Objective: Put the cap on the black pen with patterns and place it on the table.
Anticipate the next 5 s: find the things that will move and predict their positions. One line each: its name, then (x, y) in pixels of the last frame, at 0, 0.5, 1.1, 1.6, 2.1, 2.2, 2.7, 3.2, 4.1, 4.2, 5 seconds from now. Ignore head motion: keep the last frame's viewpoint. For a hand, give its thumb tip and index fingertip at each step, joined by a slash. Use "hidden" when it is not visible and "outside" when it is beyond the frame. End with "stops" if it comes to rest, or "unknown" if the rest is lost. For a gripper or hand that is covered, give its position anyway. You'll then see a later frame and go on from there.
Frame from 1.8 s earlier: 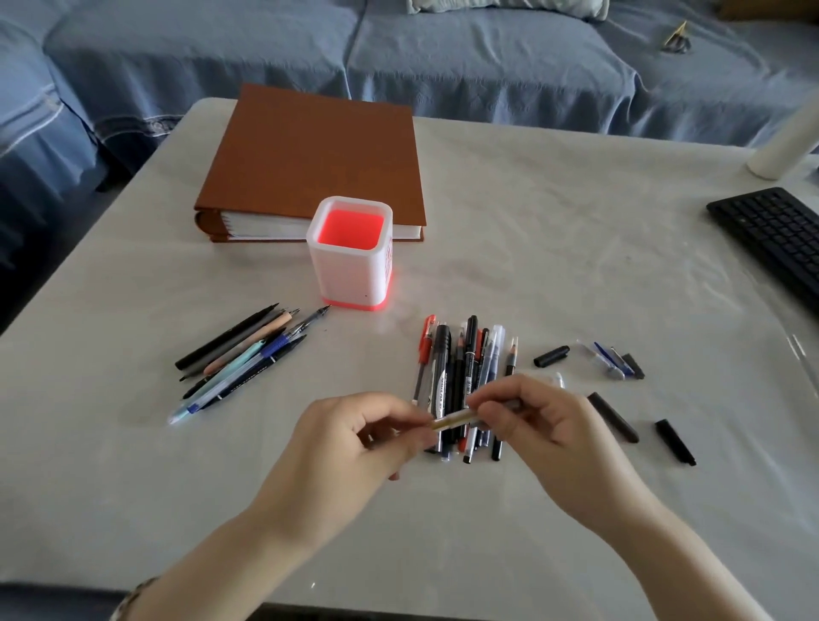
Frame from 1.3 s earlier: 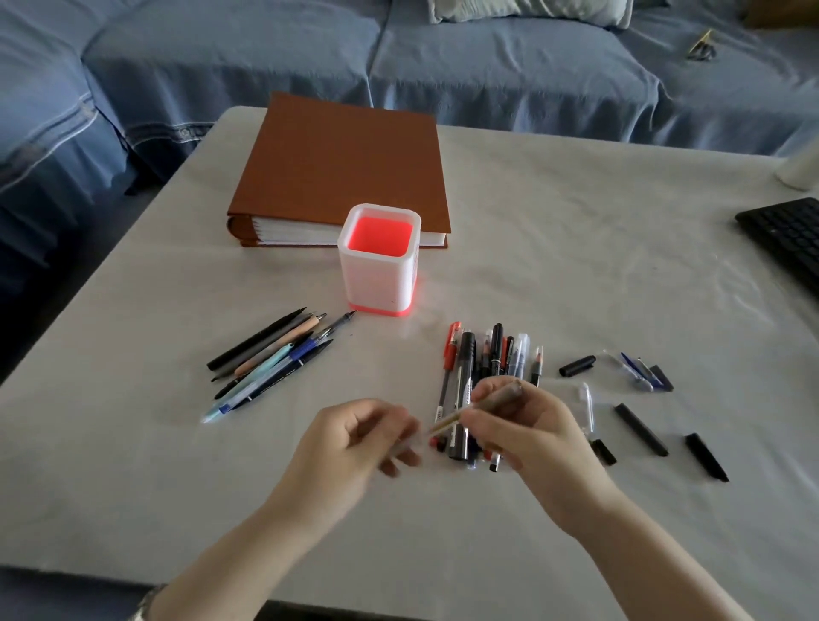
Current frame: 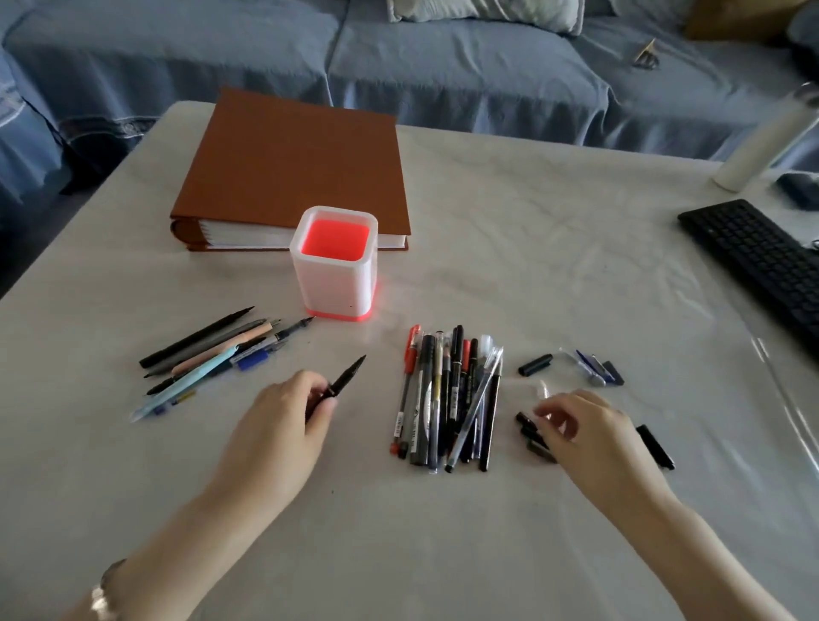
black double-ended marker with white print: (326, 394) (369, 416) (381, 417) (366, 390) (380, 398) (369, 393) (384, 397) (399, 414) (374, 405) stops
gray pen cap: (541, 451) (551, 441) (500, 473) stops
short black pen cap: hidden hidden (583, 411) (479, 418) (472, 420) (478, 418) (468, 419) (467, 443) hidden hidden (586, 426)
slim black pen cap: (526, 423) (526, 423) (526, 423) (526, 423) (526, 423) (526, 423) (526, 423) (526, 423) (528, 404) (530, 409) (504, 431)
left hand: (333, 397)/(328, 390) (376, 416)/(383, 409) (379, 401)/(392, 400) (354, 372)/(358, 376) (374, 384)/(375, 385) (359, 378)/(363, 381) (388, 394)/(380, 388) (400, 410)/(394, 408) (368, 390)/(369, 391) stops
right hand: (538, 418)/(532, 417) (532, 439)/(531, 434) (577, 452)/(559, 431) (483, 416)/(478, 404) (465, 425)/(471, 412) (476, 423)/(483, 410) (467, 427)/(471, 420) (455, 459)/(457, 447) (523, 394)/(519, 397) (527, 401)/(519, 407) (482, 441)/(483, 426)

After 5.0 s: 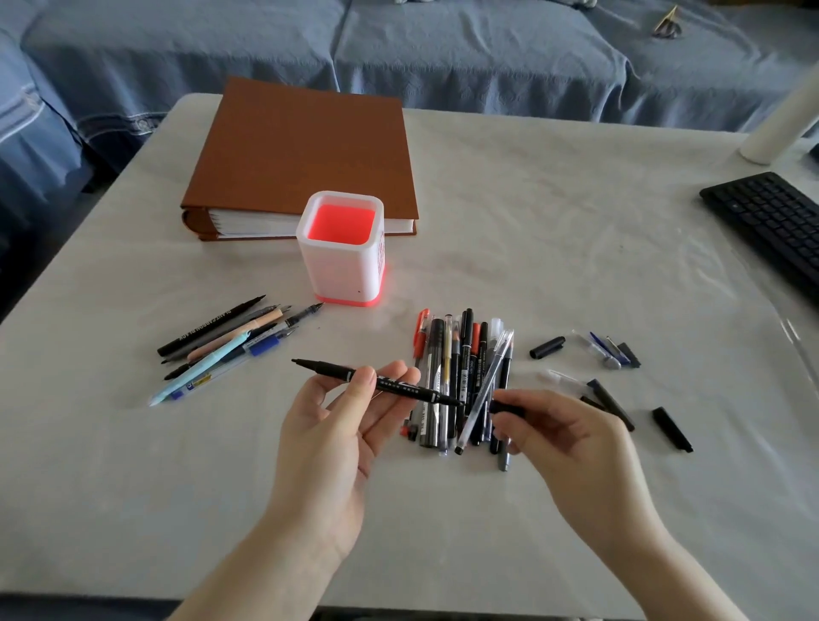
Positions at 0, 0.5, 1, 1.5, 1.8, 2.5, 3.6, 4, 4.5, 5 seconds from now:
black double-ended marker with white print: (377, 382) (392, 383) (411, 386) (370, 379) (349, 378) (425, 414) (437, 424) (450, 425) (452, 413) (455, 424)
slim black pen cap: (508, 408) (479, 407) (486, 414) (550, 424) (575, 428) stops
black pen cap with clip: (548, 347) (548, 347) (548, 347) (548, 347) (548, 347) (554, 392) (534, 417) (525, 425) (566, 423) (578, 403)
left hand: (370, 366)/(371, 370) (403, 374)/(391, 374) (413, 374)/(407, 377) (362, 355)/(363, 362) (344, 357)/(345, 362) (444, 423)/(454, 409) (450, 437)/(460, 420) (458, 435)/(464, 421) (450, 423)/(450, 422) (465, 423)/(474, 420)
right hand: (488, 420)/(487, 403) (477, 415)/(450, 412) (461, 422)/(458, 416) (511, 380)/(513, 356) (591, 338)/(568, 330) (544, 397)/(535, 389) (519, 421)/(510, 404) (505, 436)/(488, 410) (559, 428)/(547, 415) (655, 424)/(652, 415)

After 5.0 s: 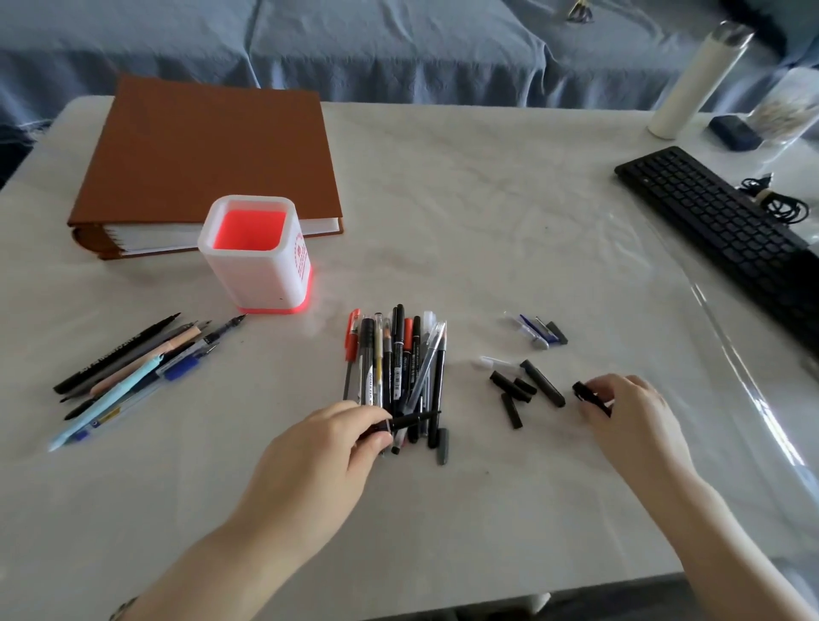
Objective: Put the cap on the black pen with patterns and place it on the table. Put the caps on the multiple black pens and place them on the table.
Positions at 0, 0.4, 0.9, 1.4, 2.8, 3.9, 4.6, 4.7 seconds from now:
black double-ended marker with white print: (381, 426) (365, 430) (347, 442) (360, 453) (239, 431) (248, 427) (173, 417) (192, 415)
black double-ended marker with white print: (398, 364) (398, 364) (398, 364) (398, 364) (396, 350) (284, 381) (197, 372) (212, 370)
large black marker cap: (592, 398) (475, 396) (424, 419) (377, 451) (163, 385) (120, 415) (45, 419) (63, 420)
small black marker cap: hidden hidden hidden hidden hidden (355, 402) (396, 402) (366, 429)
clear gel pen: (421, 384) (421, 384) (421, 384) (421, 384) (420, 423) (398, 373) stops
left hand: (391, 424)/(401, 419) (380, 449)/(389, 400) (363, 456)/(374, 413) (375, 463)/(384, 442) (253, 402)/(261, 400) (299, 365)/(241, 408) (204, 354)/(195, 361) (212, 353)/(214, 341)
right hand: (583, 396)/(581, 387) (468, 400)/(460, 376) (425, 420)/(411, 416) (386, 452)/(368, 423) (392, 348)/(410, 371) (358, 404)/(371, 424) (385, 404)/(374, 422) (356, 438)/(335, 439)

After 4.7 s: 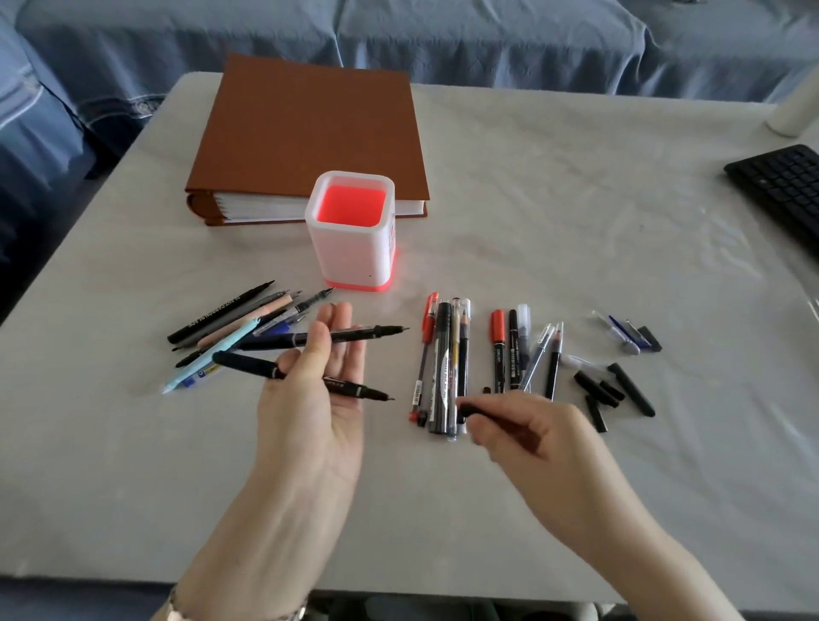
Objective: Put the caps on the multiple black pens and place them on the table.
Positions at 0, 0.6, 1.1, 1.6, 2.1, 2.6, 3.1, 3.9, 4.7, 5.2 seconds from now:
black double-ended marker with white print: (303, 376) (335, 375) (304, 397) (298, 417) (316, 413) (332, 421) (350, 422) (300, 412) (392, 368) (377, 360)
black double-ended marker with white print: (322, 337) (356, 338) (323, 353) (320, 371) (342, 366) (348, 373) (379, 380) (341, 388) (374, 338) (381, 360)
black double-ended marker with white print: (514, 352) (514, 352) (514, 352) (514, 352) (514, 352) (514, 352) (514, 352) (514, 352) (518, 382) (508, 378)
large black marker cap: (243, 364) (277, 354) (244, 370) (238, 388) (251, 376) (265, 381) (305, 372) (273, 361) (331, 332) (359, 317)
small black marker cap: (471, 411) (423, 407) (380, 431) (374, 454) (396, 458) (416, 470) (409, 487) (334, 481) (395, 420) (398, 413)
small black pen cap: (486, 391) (486, 391) (486, 391) (481, 399) (453, 388) (442, 387) (461, 416) hidden hidden hidden
red and black marker: (498, 365) (498, 365) (498, 365) (498, 365) (498, 365) (498, 365) (498, 365) (498, 365) (491, 374) (471, 347)
left hand: (322, 321)/(327, 310) (369, 331)/(359, 340) (339, 342)/(320, 360) (329, 359)/(304, 394) (351, 354)/(317, 398) (366, 362)/(330, 406) (393, 376)/(348, 409) (354, 375)/(301, 396) (399, 354)/(375, 361) (409, 340)/(406, 359)
right hand: (456, 419)/(445, 416) (413, 411)/(402, 384) (460, 398)/(460, 386) (478, 394)/(478, 392) (447, 400)/(441, 384) (437, 400)/(432, 384) (436, 422)/(424, 422) (519, 370)/(529, 369) (505, 384)/(524, 409) (504, 380)/(518, 407)

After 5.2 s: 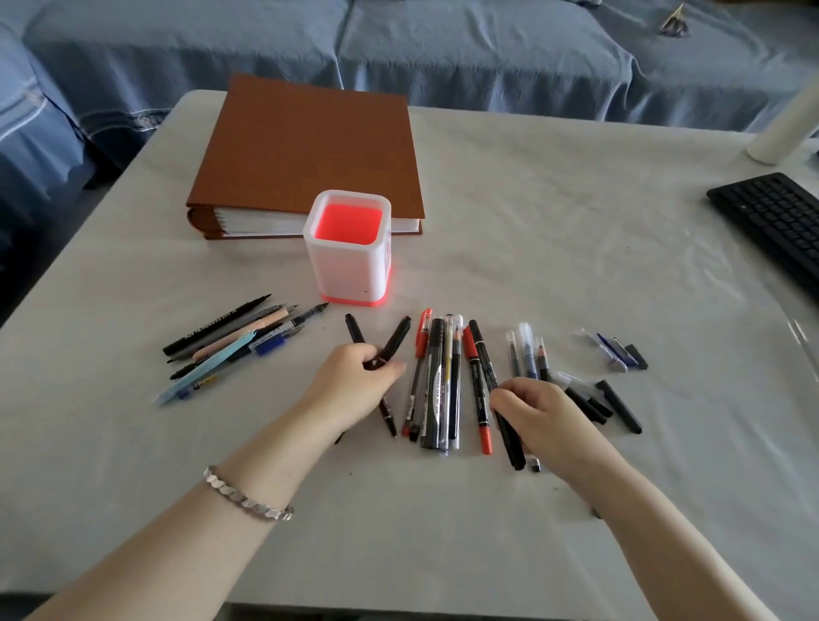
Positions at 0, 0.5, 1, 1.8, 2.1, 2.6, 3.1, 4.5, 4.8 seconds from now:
black double-ended marker with white print: (371, 374) (391, 365) stops
black double-ended marker with white print: (375, 374) (396, 382) (403, 443) (328, 377) (328, 374) (335, 370) (334, 369) (344, 370) (349, 376)
black double-ended marker with white print: (495, 394) (445, 375) (423, 456) (322, 355) (332, 359) (341, 368) (339, 364) (350, 363) (355, 381)
large black marker cap: (354, 332) (372, 343) (390, 355) stops
small black marker cap: (390, 426) (374, 463) stops
small black pen cap: hidden hidden hidden (438, 408) (415, 414) (426, 406) (430, 401) (427, 403) (440, 409)
left hand: (403, 354)/(399, 374) (443, 338)/(453, 366) (460, 396)/(448, 449) (285, 327)/(307, 325) (292, 327)/(322, 332) (292, 331)/(329, 348) (292, 328)/(331, 342) (304, 326)/(352, 342) (315, 336)/(368, 365)
right hand: (495, 395)/(508, 422) (443, 383)/(440, 404) (426, 340)/(441, 376) (429, 417)/(429, 411) (402, 423)/(409, 416) (409, 412)/(416, 409) (417, 410)/(419, 400) (416, 414)/(417, 407) (420, 413)/(410, 424)

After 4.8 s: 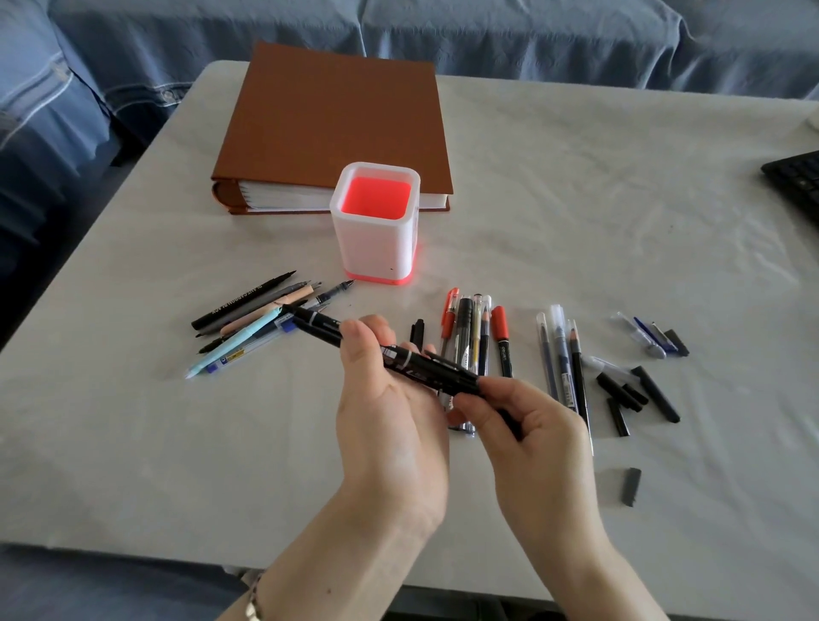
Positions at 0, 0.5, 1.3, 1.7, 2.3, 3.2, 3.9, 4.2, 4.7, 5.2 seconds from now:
black double-ended marker with white print: (381, 355) (393, 338) (440, 410) (442, 404) (472, 416) (470, 419) (474, 412) (467, 418) (477, 422) (479, 431)
black double-ended marker with white print: (394, 359) (374, 363) (424, 378) (419, 372) (446, 383) (458, 381) (455, 373) (446, 378) (456, 382) (460, 397)
short black pen cap: (635, 394) (635, 394) (635, 394) (635, 394) (635, 394) (635, 394) (575, 391) (554, 398) (547, 406) (530, 422)
small black pen cap: (473, 391) (492, 393) (522, 396) (550, 378) (516, 408) hidden hidden hidden hidden hidden
left hand: (346, 312)/(402, 344) (418, 326)/(423, 359) (467, 409)/(477, 397) (465, 409)/(478, 387) (479, 432)/(467, 427) (495, 427)/(488, 431) (511, 433)/(501, 424) (497, 437)/(497, 422) (504, 442)/(504, 418) (497, 441)/(493, 429)
right hand: (452, 394)/(443, 405) (538, 402)/(501, 355) (510, 403)/(490, 382) (531, 391)/(528, 366) (511, 401)/(511, 435) (656, 393)/(642, 389) (567, 401)/(575, 398) (555, 407)/(550, 390) (533, 420)/(525, 411) (520, 415)/(508, 420)

